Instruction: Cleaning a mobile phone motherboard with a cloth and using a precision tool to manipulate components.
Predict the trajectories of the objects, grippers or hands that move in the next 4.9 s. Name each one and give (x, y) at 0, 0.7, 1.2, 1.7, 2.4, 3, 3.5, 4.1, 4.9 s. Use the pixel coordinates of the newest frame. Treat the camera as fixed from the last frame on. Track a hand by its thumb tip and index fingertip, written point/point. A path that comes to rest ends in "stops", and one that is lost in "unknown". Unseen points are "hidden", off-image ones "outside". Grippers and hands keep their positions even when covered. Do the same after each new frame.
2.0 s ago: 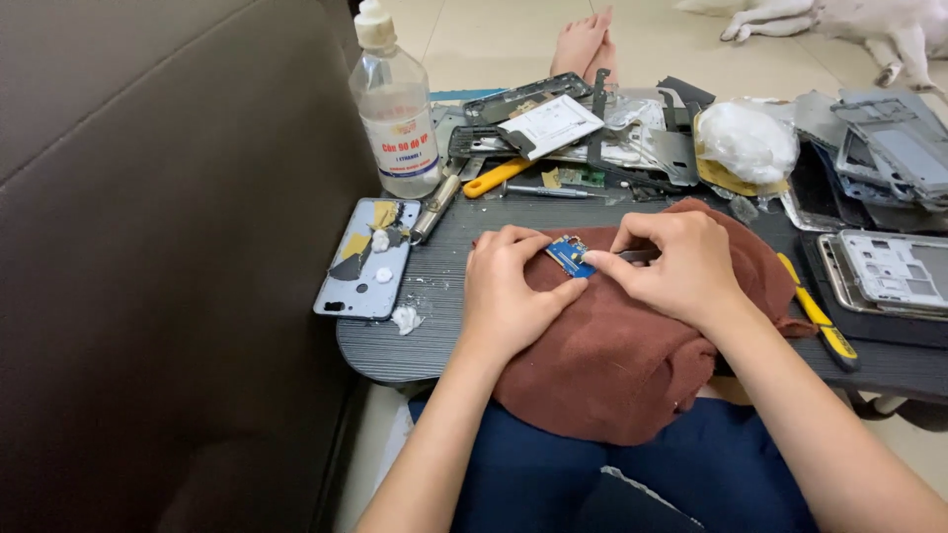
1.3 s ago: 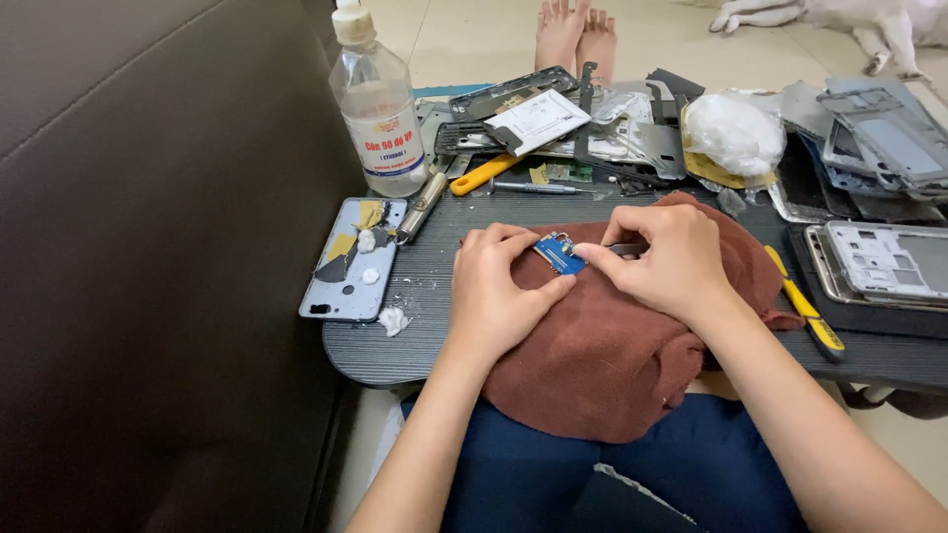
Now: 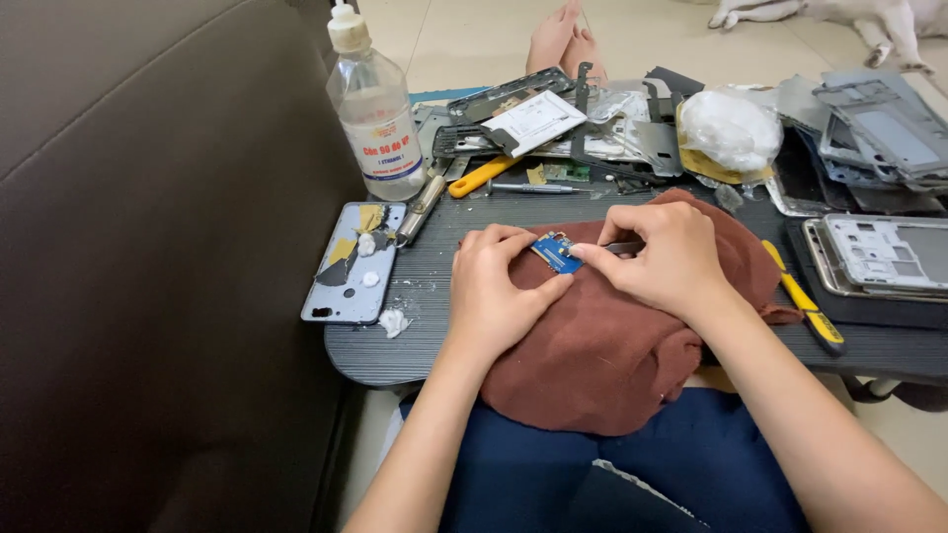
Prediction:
small blue circuit board: (555, 253) (562, 245) (552, 257) (534, 209) (557, 262) stops
dark metal tweezers: (616, 247) (643, 221) (643, 223) (644, 223) (623, 252) stops
left hand: (566, 286)/(536, 244) (563, 279)/(547, 223) (584, 297)/(543, 249) (512, 214)/(514, 229) (577, 286)/(526, 246) (561, 281)/(526, 245) stops
right hand: (587, 252)/(605, 252) (621, 207)/(636, 214) (622, 210)/(637, 217) (623, 212)/(639, 217) (594, 250)/(611, 252) (584, 260)/(600, 258) (584, 261)/(601, 260) (585, 258)/(602, 257) (587, 254)/(604, 255)

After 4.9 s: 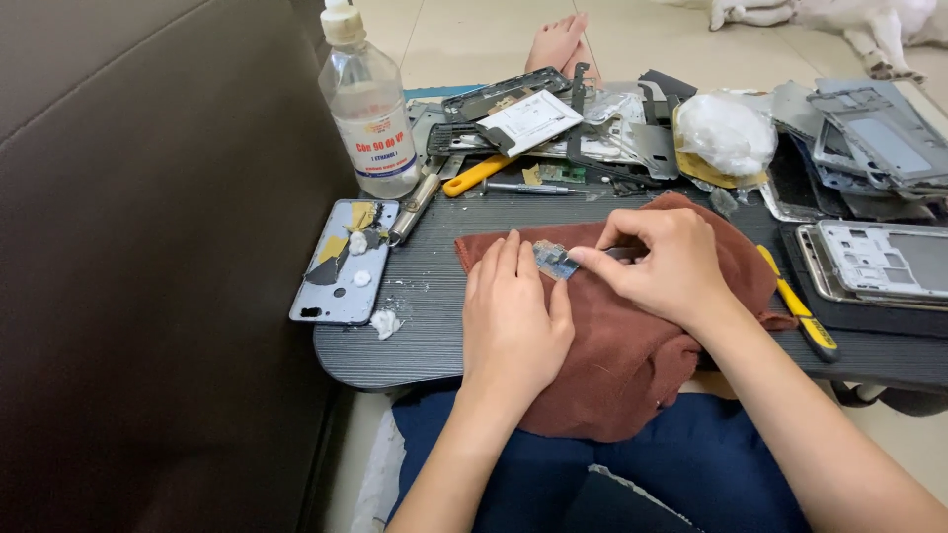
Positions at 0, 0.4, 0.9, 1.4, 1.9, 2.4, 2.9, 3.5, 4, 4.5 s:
small blue circuit board: (554, 261) (551, 259) (551, 257) (550, 259) (581, 258) (570, 258) stops
dark metal tweezers: (616, 253) (611, 257) (611, 254) (610, 256) (642, 226) (591, 209) (598, 239) stops
left hand: (560, 285)/(525, 245) (559, 283)/(524, 245) (559, 282)/(522, 243) (563, 285)/(524, 245) (579, 263)/(566, 234) (546, 258)/(535, 242) (574, 287)/(537, 245) stops
right hand: (583, 254)/(600, 256) (581, 260)/(596, 260) (582, 257)/(597, 257) (579, 259)/(592, 259) (616, 214)/(630, 221) (557, 208)/(580, 213) (564, 251)/(593, 247) stops

